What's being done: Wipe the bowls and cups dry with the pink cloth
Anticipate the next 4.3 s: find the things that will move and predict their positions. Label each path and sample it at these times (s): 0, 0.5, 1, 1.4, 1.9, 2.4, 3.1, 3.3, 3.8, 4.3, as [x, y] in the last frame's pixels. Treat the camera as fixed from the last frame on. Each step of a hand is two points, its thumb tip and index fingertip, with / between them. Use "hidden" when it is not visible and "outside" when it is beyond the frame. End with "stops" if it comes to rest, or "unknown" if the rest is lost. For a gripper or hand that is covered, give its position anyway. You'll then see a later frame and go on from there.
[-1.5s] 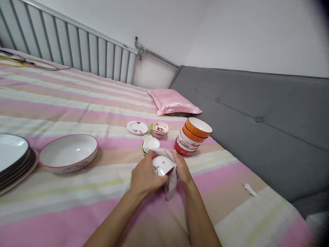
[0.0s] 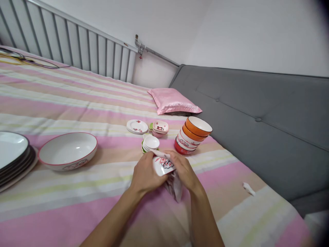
small white bowl with red pattern: [162, 165] [159, 164] [159, 167] [156, 167] [159, 165] [165, 165] [159, 170] [164, 168] [165, 167] [158, 167]
pink cloth: [175, 183] [172, 185] [161, 171] [153, 160] [172, 185] [175, 180] [157, 156] [175, 183] [175, 186] [157, 161]
left hand: [164, 171]/[160, 158] [160, 172]/[156, 157] [158, 190]/[160, 156] [162, 174]/[160, 158] [166, 180]/[159, 155] [163, 183]/[163, 156] [164, 178]/[159, 160] [167, 186]/[161, 157] [164, 179]/[163, 158] [161, 168]/[159, 160]
right hand: [170, 153]/[160, 152] [163, 153]/[156, 153] unknown

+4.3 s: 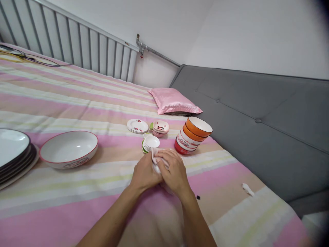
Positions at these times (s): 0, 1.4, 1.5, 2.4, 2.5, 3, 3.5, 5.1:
small white bowl with red pattern: [158, 167] [160, 163] [163, 162] [159, 167] [159, 166] [164, 165] [158, 166] [154, 156]
pink cloth: [158, 160] [173, 181] [174, 180] [159, 161] [164, 163] [174, 182] [156, 161] [166, 179]
left hand: [162, 168]/[160, 159] [165, 170]/[159, 155] [166, 171]/[160, 154] [164, 171]/[162, 157] [167, 176]/[163, 154] [162, 177]/[161, 154] [163, 168]/[159, 160] [143, 146]/[148, 145]
right hand: [160, 159]/[154, 157] [167, 153]/[161, 150] [170, 151]/[164, 150] [158, 163]/[151, 158] [162, 159]/[156, 154] [174, 153]/[167, 150] [159, 161]/[151, 157] [174, 155]/[167, 145]

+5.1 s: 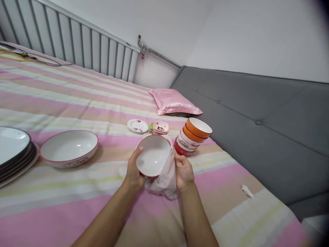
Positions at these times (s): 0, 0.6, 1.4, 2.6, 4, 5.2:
small white bowl with red pattern: [153, 156] [156, 156] [150, 157] [151, 158] [158, 159] [159, 161]
pink cloth: [166, 180] [163, 182] [165, 172] [154, 190] [154, 190] [177, 170]
left hand: [143, 146]/[147, 145] [150, 153]/[146, 150] [150, 149]/[141, 151] [152, 150]/[142, 155] [155, 149]/[152, 154] [163, 167]/[156, 148]
right hand: [173, 156]/[166, 145] [160, 158]/[158, 152] [166, 155]/[173, 139] [147, 181]/[137, 163] [156, 160]/[149, 164] [180, 154]/[178, 147]

